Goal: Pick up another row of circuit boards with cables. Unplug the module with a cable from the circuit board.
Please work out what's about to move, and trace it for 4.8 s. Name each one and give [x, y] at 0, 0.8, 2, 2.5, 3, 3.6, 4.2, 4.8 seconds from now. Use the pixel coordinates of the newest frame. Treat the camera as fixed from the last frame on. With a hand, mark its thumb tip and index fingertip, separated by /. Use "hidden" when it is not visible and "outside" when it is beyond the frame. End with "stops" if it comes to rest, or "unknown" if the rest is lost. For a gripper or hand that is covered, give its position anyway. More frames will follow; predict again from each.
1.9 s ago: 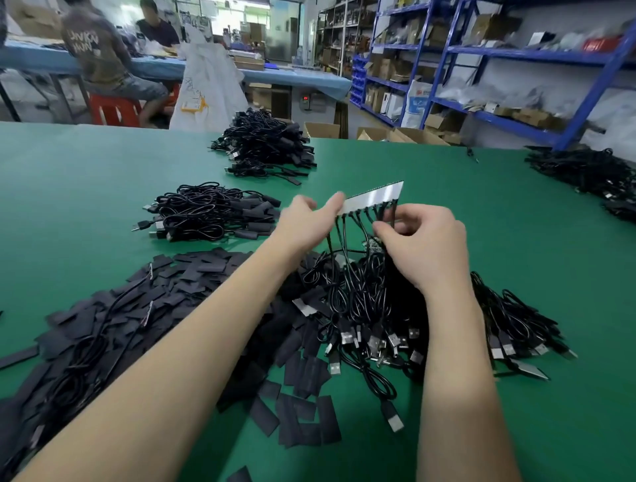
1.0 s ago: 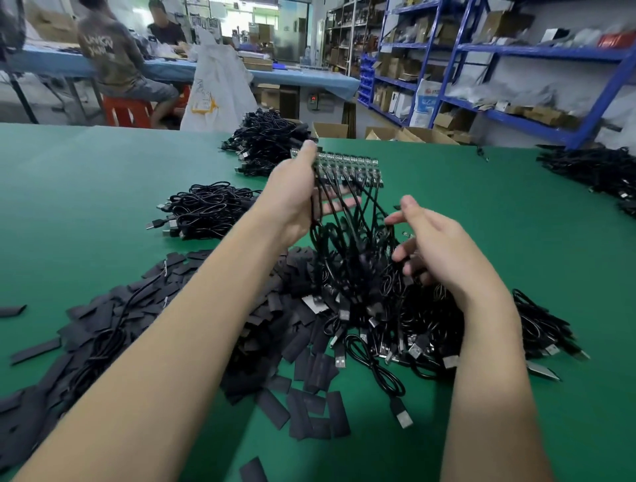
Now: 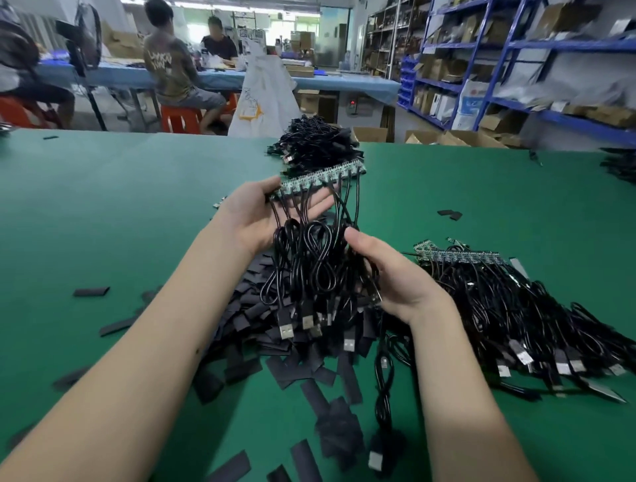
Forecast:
row of green circuit boards with black USB cables: [314, 241] [279, 300] [281, 327] [268, 329] [260, 340] [253, 341] [255, 337] [240, 342]
small circuit module with black USB cable: hidden hidden hidden hidden hidden [278, 274] [297, 262] [319, 257]
left hand: [290, 177]/[318, 191] [250, 233]/[275, 246] [317, 278]/[306, 294] [309, 280]/[291, 303] [286, 227]/[273, 269] [275, 226]/[255, 272] [281, 227]/[274, 260] [304, 264]/[281, 312]
right hand: [334, 237]/[316, 239] [327, 294]/[328, 302] [403, 298]/[403, 289] [312, 266]/[310, 267] [283, 268]/[286, 262] [271, 272]/[272, 272] [290, 258]/[293, 255] [313, 254]/[316, 255]

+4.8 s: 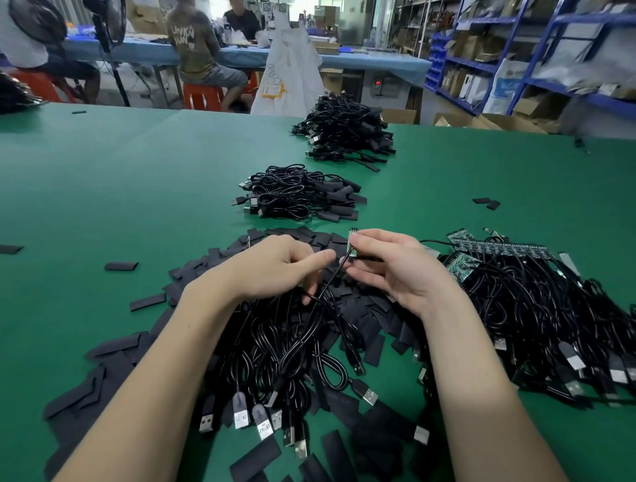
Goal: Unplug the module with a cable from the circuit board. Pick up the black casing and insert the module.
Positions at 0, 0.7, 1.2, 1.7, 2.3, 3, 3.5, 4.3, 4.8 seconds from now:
small circuit module with black USB cable: [352, 242] [365, 223] [403, 219] [395, 197] [353, 195] [319, 227] [322, 247] [316, 256] [319, 255]
flat black casing sleeve: hidden hidden hidden hidden hidden hidden hidden [352, 266] [353, 249]
left hand: [337, 249]/[311, 298] [341, 255]/[313, 297] [336, 257]/[295, 295] [359, 239]/[351, 237] [321, 210]/[333, 219] [303, 219]/[314, 215] [323, 249]/[322, 243] [311, 251]/[309, 244] [314, 251]/[312, 246]
right hand: [346, 239]/[348, 240] [363, 216]/[365, 219] [402, 215]/[406, 215] [394, 191]/[397, 197] [383, 213]/[384, 221] [349, 283]/[339, 268] [343, 270]/[349, 259] [340, 272]/[332, 252] [341, 256]/[343, 244]

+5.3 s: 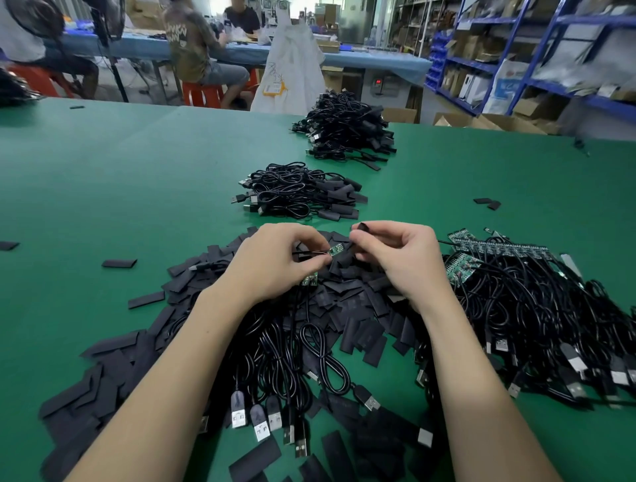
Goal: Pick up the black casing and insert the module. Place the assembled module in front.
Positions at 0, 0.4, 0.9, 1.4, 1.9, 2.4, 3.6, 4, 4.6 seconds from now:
small circuit module with black USB cable: [335, 249] [345, 242] [346, 243] [347, 244] [347, 245] [348, 237] [347, 227] [346, 227] [339, 213]
flat black casing sleeve: [359, 234] [365, 223] [366, 224] [368, 224] [364, 230] [368, 224] [356, 218] [355, 219] [351, 211]
left hand: [332, 256]/[329, 253] [337, 251]/[338, 251] [339, 252]/[340, 252] [340, 252]/[340, 251] [340, 252]/[342, 250] [342, 250]/[336, 238] [340, 236]/[334, 232] [339, 235]/[333, 233] [334, 215]/[331, 228]
right hand: [351, 236]/[354, 230] [362, 224]/[363, 216] [357, 229]/[360, 220] [357, 228]/[360, 222] [358, 233]/[354, 229] [363, 225]/[359, 225] [351, 215]/[356, 199] [347, 216]/[351, 202] [394, 194]/[390, 192]

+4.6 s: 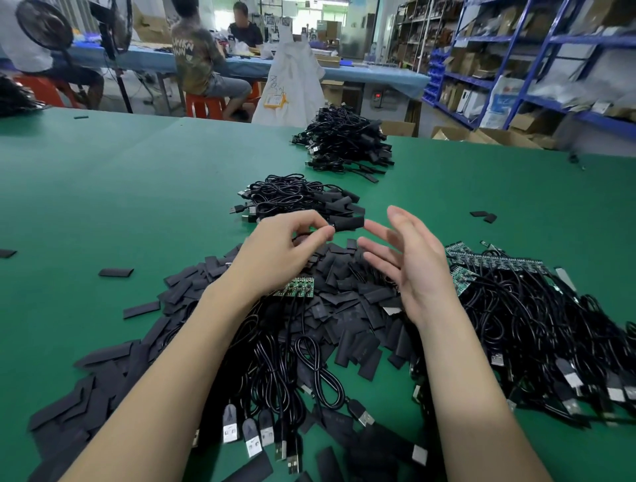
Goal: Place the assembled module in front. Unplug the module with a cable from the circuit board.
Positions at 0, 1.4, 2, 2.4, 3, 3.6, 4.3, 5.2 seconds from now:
small circuit module with black USB cable: hidden [310, 288] [308, 277] [307, 272] [343, 254] [322, 253] [327, 257] [320, 254]
flat black casing sleeve: hidden hidden hidden hidden hidden hidden [341, 290] [313, 285]
left hand: [331, 227]/[328, 241] [310, 245]/[298, 267] [316, 219]/[283, 261] [310, 206]/[293, 254] [342, 241]/[340, 246] [323, 257]/[321, 255] [330, 261]/[328, 261] [319, 257]/[319, 255]
right hand: [390, 207]/[386, 206] [370, 249]/[369, 257] [302, 265]/[306, 267] [302, 262]/[305, 261] [344, 241]/[344, 244] [341, 336]/[340, 329] [348, 294]/[347, 287] [303, 294]/[304, 278]

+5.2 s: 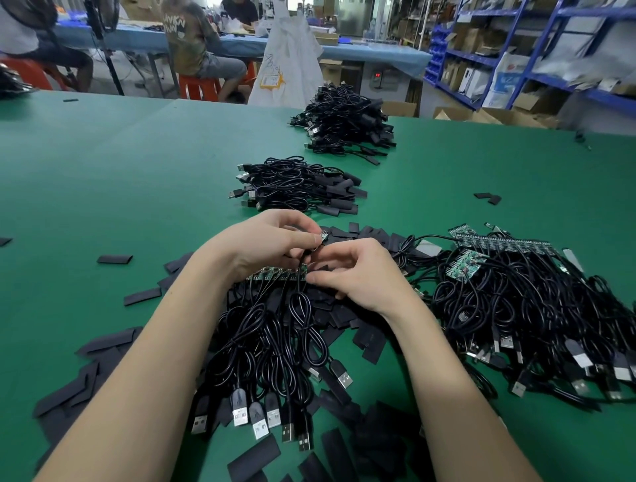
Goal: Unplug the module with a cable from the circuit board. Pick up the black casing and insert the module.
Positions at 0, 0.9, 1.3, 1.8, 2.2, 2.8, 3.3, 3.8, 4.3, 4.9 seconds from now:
small circuit module with black USB cable: [322, 238] [316, 234] [316, 234] [344, 230] [350, 227] [354, 225] [351, 232] [352, 226] [359, 225] [359, 223]
flat black casing sleeve: [316, 269] [312, 265] [316, 257] [370, 213] [370, 211] [375, 208] [368, 216] [366, 213] [375, 209] [376, 210]
left hand: [321, 241]/[321, 239] [316, 237]/[316, 234] [316, 236]/[318, 234] [341, 237]/[344, 229] [348, 236]/[348, 225] [349, 234]/[353, 227] [354, 240]/[348, 228] [354, 228]/[347, 219] [353, 235]/[350, 224] [354, 232]/[354, 222]
right hand: [306, 278]/[306, 262] [304, 279]/[310, 262] [310, 268]/[314, 256] [371, 214]/[369, 204] [370, 212]/[370, 200] [375, 210]/[373, 194] [372, 218]/[366, 204] [367, 216]/[362, 199] [374, 210]/[370, 200] [376, 214]/[371, 204]

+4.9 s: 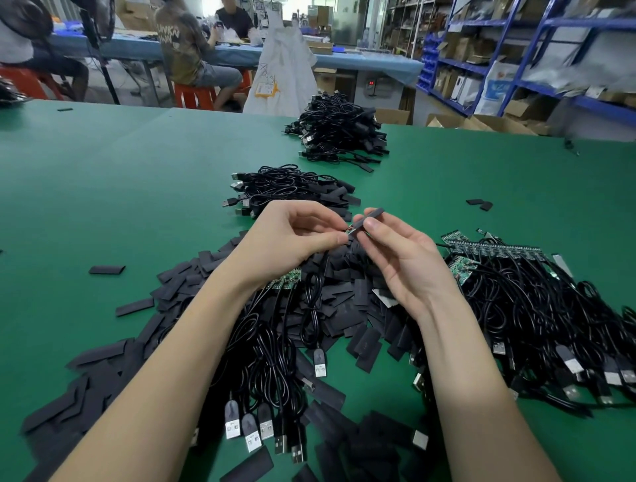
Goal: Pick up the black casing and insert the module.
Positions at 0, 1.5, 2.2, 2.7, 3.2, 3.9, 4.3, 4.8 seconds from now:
flat black casing sleeve: [368, 219] [363, 220] [367, 219] [362, 219] [361, 213] [359, 216] [358, 215] [358, 210]
right hand: [367, 223]/[363, 213] [360, 225]/[355, 216] [360, 225]/[356, 217] [352, 227]/[348, 219] [359, 213]/[364, 194] [356, 217]/[361, 198] [356, 215]/[371, 189] [349, 220]/[370, 186]

